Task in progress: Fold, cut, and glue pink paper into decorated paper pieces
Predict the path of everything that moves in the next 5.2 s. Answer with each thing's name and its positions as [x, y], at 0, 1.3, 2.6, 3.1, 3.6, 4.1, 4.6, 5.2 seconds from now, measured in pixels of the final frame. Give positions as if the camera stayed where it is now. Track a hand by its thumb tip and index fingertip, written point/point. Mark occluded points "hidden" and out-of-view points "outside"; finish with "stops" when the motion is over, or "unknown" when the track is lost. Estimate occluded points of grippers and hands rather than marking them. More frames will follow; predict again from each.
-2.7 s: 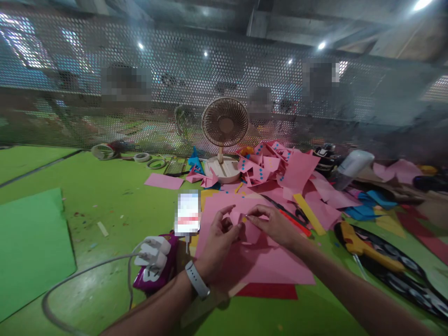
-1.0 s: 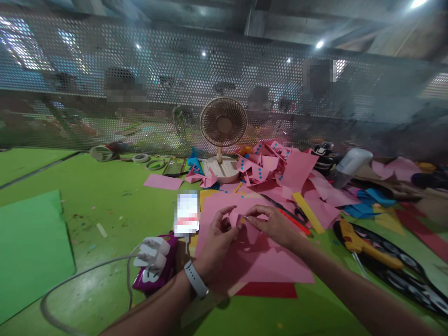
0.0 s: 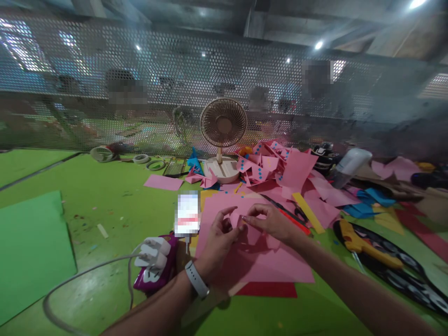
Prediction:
yellow hot glue gun: [361, 246] [361, 246] [360, 241] [406, 231] [265, 240] [259, 242] stops
folded pink paper piece: [240, 223] [241, 218] [235, 212] [233, 211] stops
left hand: [245, 224]/[237, 209] [247, 224]/[241, 229] [241, 218]/[237, 220] [240, 219]/[236, 224] [236, 217]/[232, 224] [238, 216]/[238, 220] stops
right hand: [246, 217]/[247, 223] [254, 213]/[252, 218] [379, 258]/[373, 242] [376, 238]/[371, 230] [271, 240]/[265, 233] [271, 241]/[260, 235] [272, 240]/[260, 235] [277, 243]/[261, 235]

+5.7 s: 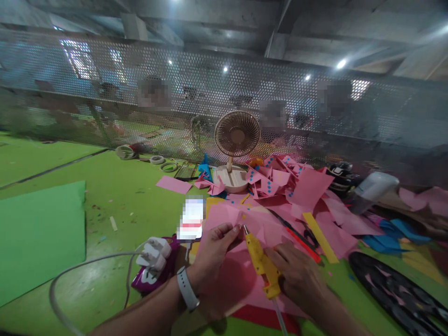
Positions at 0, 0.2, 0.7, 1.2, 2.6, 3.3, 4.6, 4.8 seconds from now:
yellow hot glue gun: [262, 263] [264, 262] [264, 262] [265, 263] [384, 289] [387, 294] stops
left hand: [242, 228]/[244, 235] [242, 228]/[244, 234] [242, 229]/[244, 234] [243, 229]/[243, 234] [241, 231]/[235, 233] [240, 230]/[234, 234] [237, 227]/[230, 226] [237, 227]/[230, 226]
right hand: [280, 264]/[264, 253] [280, 264]/[265, 254] [279, 264]/[265, 254] [279, 264]/[264, 254] [362, 258]/[354, 257] [249, 205]/[247, 202] [242, 225]/[245, 230] [243, 224]/[243, 229]

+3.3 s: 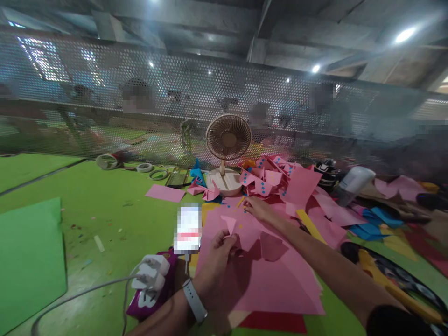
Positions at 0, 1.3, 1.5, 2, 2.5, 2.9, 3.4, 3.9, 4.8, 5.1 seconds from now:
left hand: [242, 236]/[236, 240] [239, 233]/[230, 232] [239, 234]/[230, 233] [242, 236]/[229, 233] [244, 237]/[231, 233] [244, 237]/[230, 232] [242, 235]/[233, 233] [242, 234]/[233, 235] [245, 236]/[237, 238] [246, 237]/[237, 242]
right hand: [247, 208]/[244, 206] [243, 230]/[246, 235] [243, 229]/[244, 234] [243, 231]/[243, 235] [247, 231]/[245, 235] [246, 231]/[246, 237] [243, 228]/[244, 232] [243, 228]/[244, 230] [246, 232]/[245, 235] [254, 226]/[253, 226]

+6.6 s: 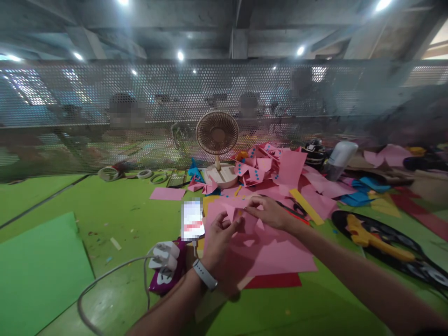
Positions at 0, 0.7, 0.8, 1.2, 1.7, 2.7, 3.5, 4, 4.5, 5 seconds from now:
yellow hot glue gun: [365, 236] [349, 219] [349, 219] [363, 234] [376, 221] [274, 219] [272, 229] [271, 235] [271, 232] [273, 229]
folded pink paper piece: [234, 213] [228, 209] [228, 208] [228, 208] [225, 210] [227, 210] stops
left hand: [242, 219]/[231, 212] [236, 213]/[234, 220] [236, 213]/[235, 220] [235, 213]/[234, 218] [233, 213]/[232, 222] [234, 212]/[231, 223] [235, 214]/[233, 225] [235, 214]/[233, 224] [234, 213]/[231, 224] [234, 212]/[234, 222]
right hand: [245, 207]/[248, 214] [326, 214]/[318, 210] [337, 217]/[328, 211] [382, 248]/[369, 229] [375, 233]/[374, 219] [269, 229]/[272, 237] unknown

